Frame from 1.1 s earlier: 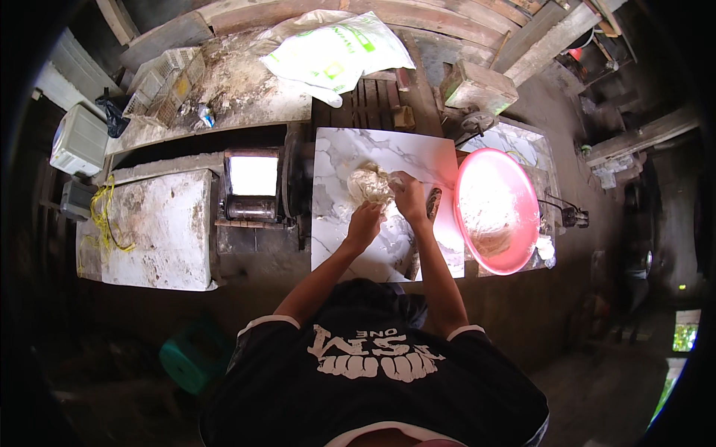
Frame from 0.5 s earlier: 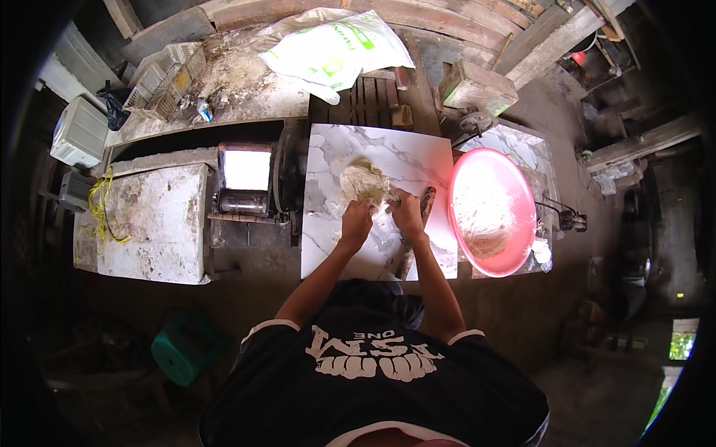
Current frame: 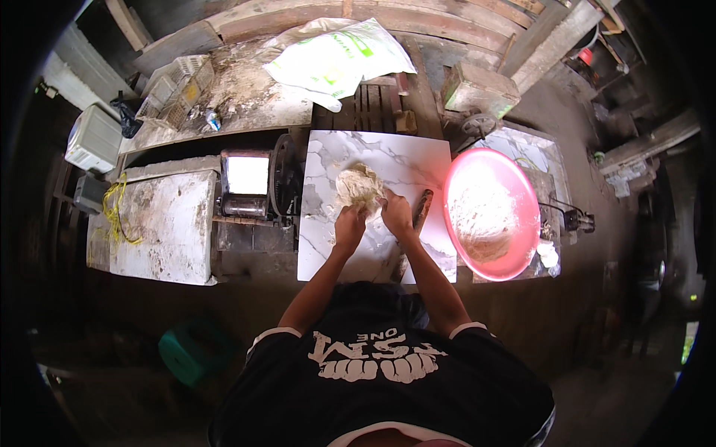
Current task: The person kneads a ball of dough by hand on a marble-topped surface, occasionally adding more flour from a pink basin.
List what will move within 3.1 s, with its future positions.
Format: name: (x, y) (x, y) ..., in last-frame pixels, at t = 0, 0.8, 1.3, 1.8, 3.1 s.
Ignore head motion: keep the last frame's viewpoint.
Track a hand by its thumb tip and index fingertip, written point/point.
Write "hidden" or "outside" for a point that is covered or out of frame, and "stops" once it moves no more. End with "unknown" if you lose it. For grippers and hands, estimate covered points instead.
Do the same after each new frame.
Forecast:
pale dough ball: (359, 188) (339, 196) (355, 228) (359, 218) (355, 229)
left hand: (363, 218)/(361, 212) (343, 207)/(331, 191) (352, 226)/(345, 222) (347, 203)/(345, 207) (345, 233)/(345, 232)
right hand: (379, 201)/(383, 198) (351, 201)/(353, 190) (360, 228)/(371, 224) (366, 212)/(376, 213) (356, 228)/(361, 227)

